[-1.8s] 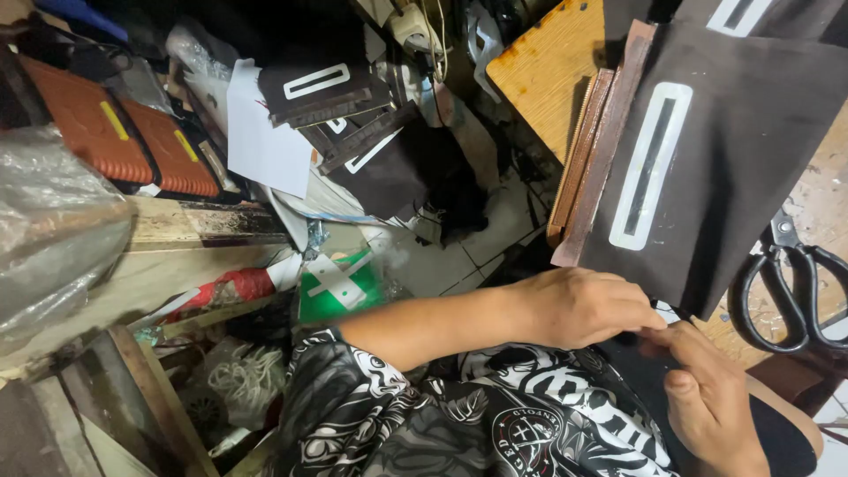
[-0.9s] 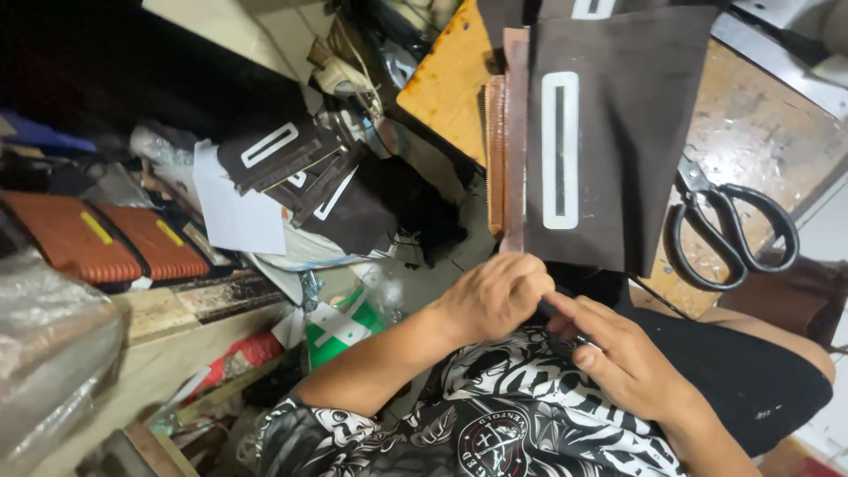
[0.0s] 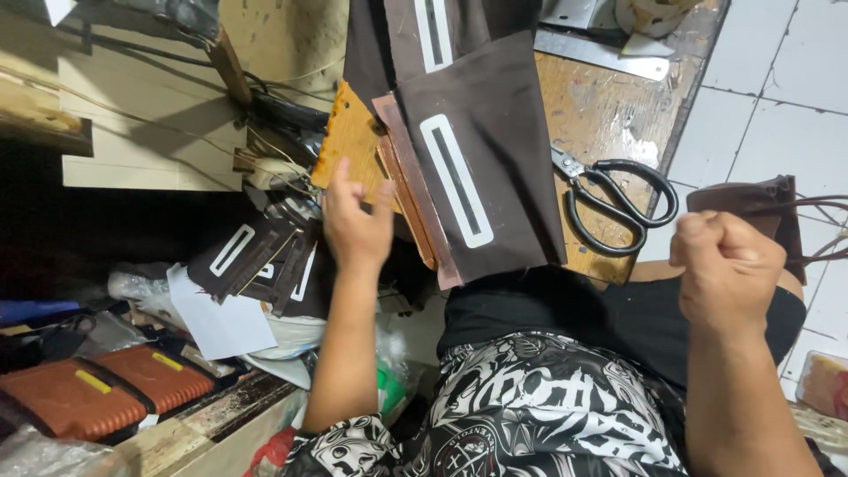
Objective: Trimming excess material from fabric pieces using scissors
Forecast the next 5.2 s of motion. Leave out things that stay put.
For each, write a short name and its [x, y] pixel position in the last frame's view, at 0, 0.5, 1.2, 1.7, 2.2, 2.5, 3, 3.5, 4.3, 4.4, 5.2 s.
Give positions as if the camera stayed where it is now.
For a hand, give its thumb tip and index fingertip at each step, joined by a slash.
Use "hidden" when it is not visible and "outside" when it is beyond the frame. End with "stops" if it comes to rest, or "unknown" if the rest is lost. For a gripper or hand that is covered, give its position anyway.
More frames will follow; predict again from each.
black-handled scissors: [591, 180] [591, 180] [670, 229] [675, 235] [669, 241] [676, 232] [695, 226] [618, 267] [540, 317] [538, 318] [524, 324]
brown fabric piece with white slot outline and leather edge: [474, 170] [472, 174] [457, 179] [460, 179] [491, 263] [489, 275] [449, 213] [456, 221] [474, 239] [474, 240] [454, 238]
left hand: [388, 184]/[344, 159] [430, 192]/[387, 159] [401, 192]/[386, 171] [396, 217]/[382, 180] [410, 294]/[427, 283] [390, 313]/[412, 276] [388, 193]/[390, 173] [421, 228]/[409, 190] [441, 248]/[436, 213] [443, 250]/[438, 219] [403, 272]/[411, 237]
right hand: [690, 212]/[695, 265] [642, 238]/[634, 187] [656, 256]/[678, 250] [635, 261]/[647, 251] [614, 285]/[636, 248] [620, 266]/[632, 250] [628, 262]/[640, 245] [587, 306]/[584, 269] [542, 361]/[521, 335] [541, 361]/[521, 337] [515, 353]/[518, 341]

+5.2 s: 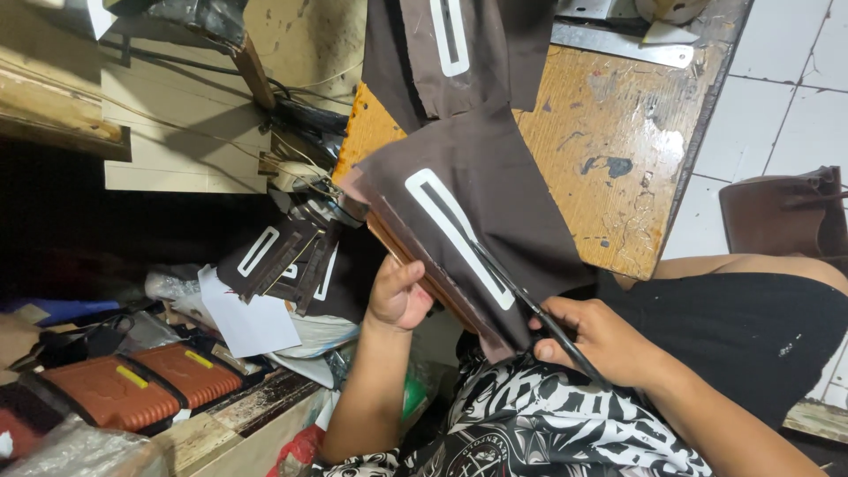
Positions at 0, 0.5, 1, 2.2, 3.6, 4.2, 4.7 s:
brown fabric piece with white slot outline and leather edge: [470, 232] [459, 226] [461, 224] [462, 220] [465, 224] [462, 225] [475, 215]
left hand: [420, 266]/[428, 231] [446, 257]/[419, 212] [460, 251]/[439, 217] [479, 260]/[470, 241] [479, 254]/[469, 241] [477, 255]/[462, 235] [479, 247]/[476, 247]
right hand: [533, 347]/[537, 336] [537, 349]/[542, 338] [552, 364]/[550, 345] [546, 365]/[540, 349] [554, 366]/[537, 341] [556, 366]/[539, 341] [545, 358]/[538, 334]

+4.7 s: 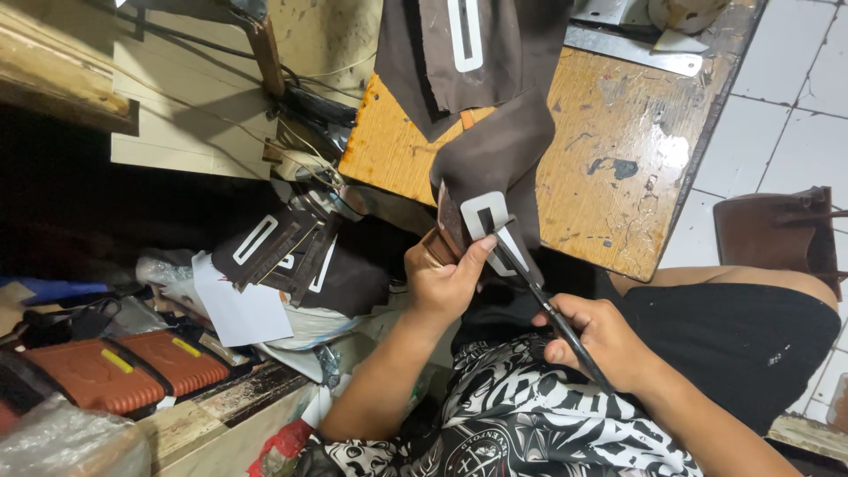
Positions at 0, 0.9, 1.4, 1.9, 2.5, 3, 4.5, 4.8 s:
brown fabric piece with white slot outline and leather edge: [486, 205] [473, 223] [476, 221] [483, 216] [483, 216] [476, 221] stops
left hand: [488, 237]/[485, 238] [475, 230]/[473, 207] [475, 234]/[474, 220] [478, 237]/[481, 226] [481, 236]/[478, 226] [479, 232]/[472, 209] [475, 236]/[475, 214] [479, 231]/[478, 213]
right hand: [547, 351]/[538, 329] [562, 362]/[542, 330] [561, 360]/[537, 329] [550, 357]/[540, 322] [546, 360]/[538, 322] [535, 357]/[535, 318] [561, 360]/[533, 328] [560, 362]/[536, 327]

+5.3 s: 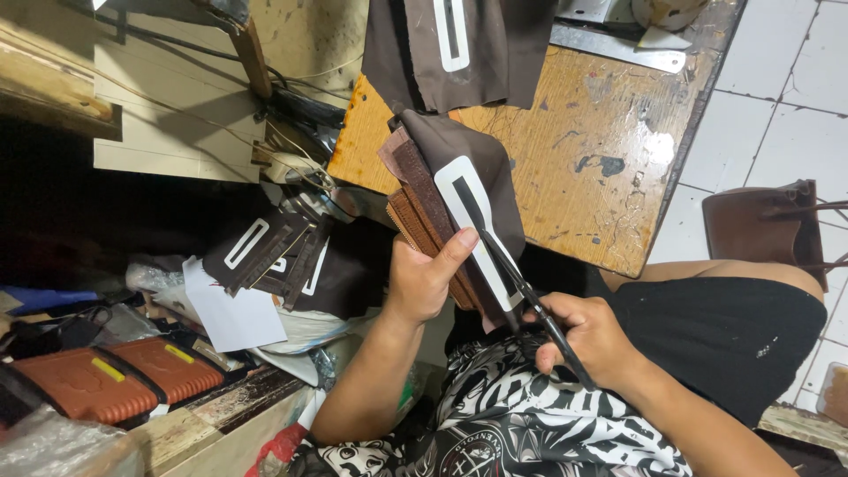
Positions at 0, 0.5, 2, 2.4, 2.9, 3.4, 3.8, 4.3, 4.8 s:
left hand: [470, 232]/[470, 214] [472, 232]/[472, 216] [442, 231]/[441, 220] [450, 231]/[448, 213] [454, 225]/[445, 216] [465, 227]/[460, 227] [465, 222]/[464, 220] [476, 226]/[473, 226] [487, 234]/[474, 218]

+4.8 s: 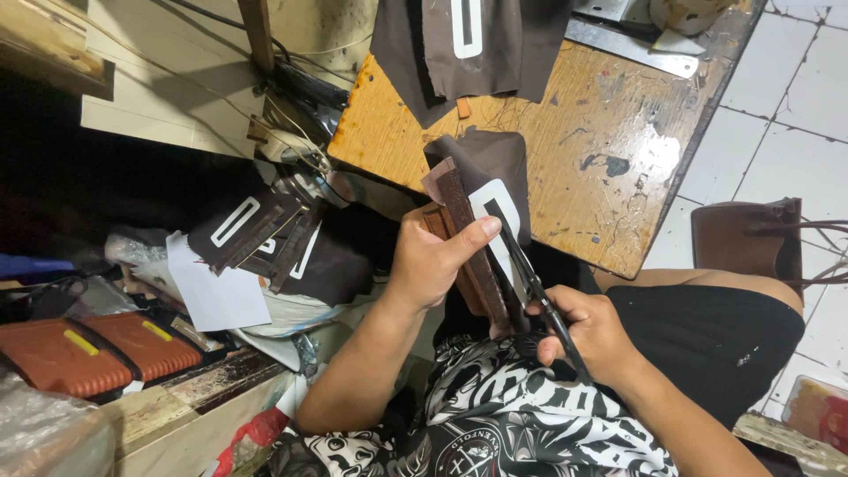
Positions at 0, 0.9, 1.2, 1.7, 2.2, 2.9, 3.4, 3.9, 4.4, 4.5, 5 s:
black-handled scissors: [543, 299] [549, 301] [549, 300] [548, 299] [546, 297] [546, 298] [551, 316] stops
brown fabric piece with white slot outline and leather edge: [482, 223] [488, 219] [487, 223] [491, 221] [493, 220] [495, 212] [475, 225] [480, 235] [484, 240] stops
left hand: [497, 226]/[484, 209] [496, 217]/[483, 206] [497, 218]/[484, 207] [499, 222]/[486, 206] [498, 221]/[485, 205] [489, 216]/[476, 200] [457, 210]/[457, 198] [468, 224]/[462, 218] [479, 230]/[470, 218] [479, 230]/[470, 218] [477, 245]/[470, 208]
right hand: [529, 355]/[533, 314] [533, 355]/[534, 314] [533, 355]/[533, 313] [536, 354]/[535, 312] [531, 349]/[532, 308] [533, 351]/[536, 312] [559, 364]/[530, 328] [558, 369]/[534, 328] [548, 372]/[540, 324] [546, 373]/[541, 324] [536, 362]/[544, 318]

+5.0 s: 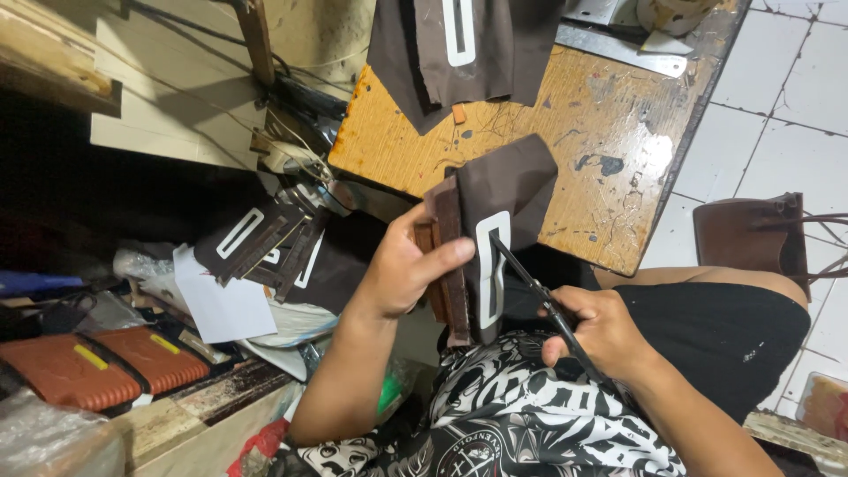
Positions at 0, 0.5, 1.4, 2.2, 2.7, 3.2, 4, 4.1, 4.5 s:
black-handled scissors: [553, 311] [544, 320] [538, 305] [539, 307] [539, 314] [635, 226] [661, 185] [646, 182] [627, 178]
brown fabric piece with white slot outline and leather edge: [484, 236] [480, 237] [490, 234] [494, 236] [445, 205] [518, 231] [504, 207] [506, 209] [521, 213]
left hand: [473, 246]/[466, 211] [471, 238]/[467, 215] [474, 222]/[476, 211] [477, 224]/[476, 208] [383, 205]/[359, 182] [501, 303]/[478, 261] [489, 255]/[497, 214] [486, 250]/[493, 216] [488, 231]/[490, 213]
right hand: [537, 361]/[544, 318] [532, 370]/[538, 323] [551, 357]/[526, 325] [547, 346]/[527, 326] [546, 366]/[525, 337] [555, 257]/[571, 237] [597, 228]/[620, 205] [596, 217]/[616, 196] [590, 216]/[605, 194]

